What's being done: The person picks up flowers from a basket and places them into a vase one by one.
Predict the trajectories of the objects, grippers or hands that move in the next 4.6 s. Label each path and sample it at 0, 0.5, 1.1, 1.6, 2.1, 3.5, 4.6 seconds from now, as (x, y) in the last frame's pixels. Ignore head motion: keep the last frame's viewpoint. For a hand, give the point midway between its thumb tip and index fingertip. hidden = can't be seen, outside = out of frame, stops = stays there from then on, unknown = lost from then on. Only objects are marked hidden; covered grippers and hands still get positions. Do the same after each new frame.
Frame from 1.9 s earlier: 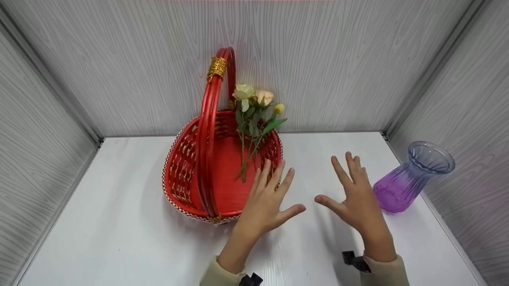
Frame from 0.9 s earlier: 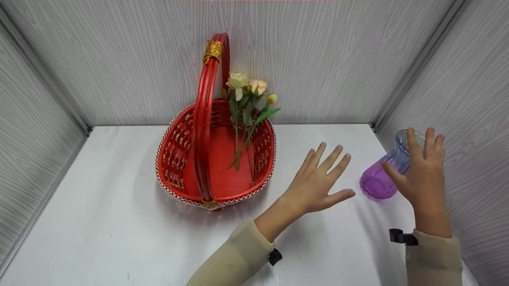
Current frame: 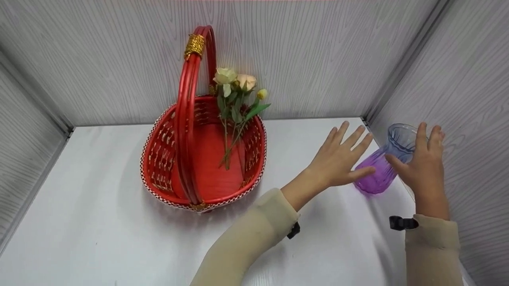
purple and blue glass vase: (385, 161) (385, 161) (387, 159) (380, 161) (370, 161) (343, 160) (321, 155)
right hand: (401, 137) (407, 139) (406, 141) (396, 140) (387, 140) (357, 137) (332, 131)

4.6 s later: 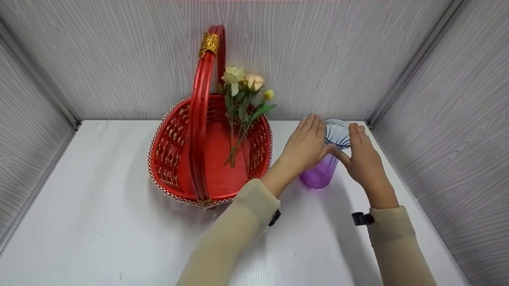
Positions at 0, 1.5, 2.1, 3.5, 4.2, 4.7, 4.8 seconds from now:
purple and blue glass vase: (326, 156) (311, 154) (307, 151) stops
left hand: (325, 129) (309, 126) (283, 146) (183, 156) (190, 163) stops
right hand: (338, 133) (322, 130) (322, 131) (319, 129) (318, 127) (296, 128) (284, 129)

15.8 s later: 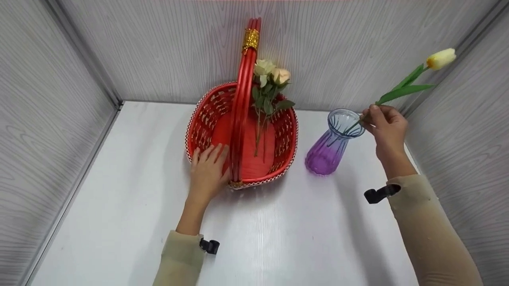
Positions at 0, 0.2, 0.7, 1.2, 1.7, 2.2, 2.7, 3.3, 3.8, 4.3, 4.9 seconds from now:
yellow tulip: (380, 102) (373, 104) (363, 107) (357, 107) (353, 108) (356, 109) (347, 124) stops
right hand: (366, 105) (361, 107) (351, 110) (347, 113) (346, 117) (347, 118) (346, 117) (346, 111) (301, 115) (280, 127) (267, 121)

